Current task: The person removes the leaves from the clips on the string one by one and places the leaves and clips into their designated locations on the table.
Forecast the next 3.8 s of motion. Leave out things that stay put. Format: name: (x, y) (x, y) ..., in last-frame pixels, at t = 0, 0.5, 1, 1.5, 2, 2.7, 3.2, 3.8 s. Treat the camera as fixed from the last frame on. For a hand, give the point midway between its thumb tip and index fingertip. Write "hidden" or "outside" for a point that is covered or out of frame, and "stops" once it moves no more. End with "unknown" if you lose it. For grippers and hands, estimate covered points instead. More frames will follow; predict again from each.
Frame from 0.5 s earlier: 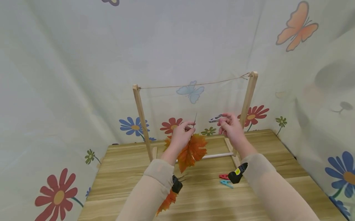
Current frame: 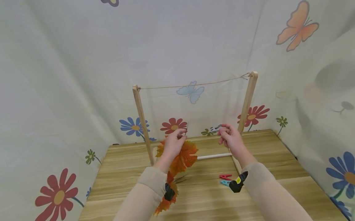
orange maple leaf: (183, 156) (177, 164) (171, 170) (169, 176) (166, 184) (166, 188) (166, 190) (166, 191)
gray clothespin: (216, 130) (219, 141) (221, 148) (222, 157) (224, 167) (227, 180) (229, 186) (228, 190)
left hand: (184, 132) (181, 138) (178, 145) (176, 154) (173, 162) (173, 168) stops
right hand: (216, 127) (219, 138) (220, 147) (222, 156) (224, 166) (227, 179) (229, 184) (229, 188)

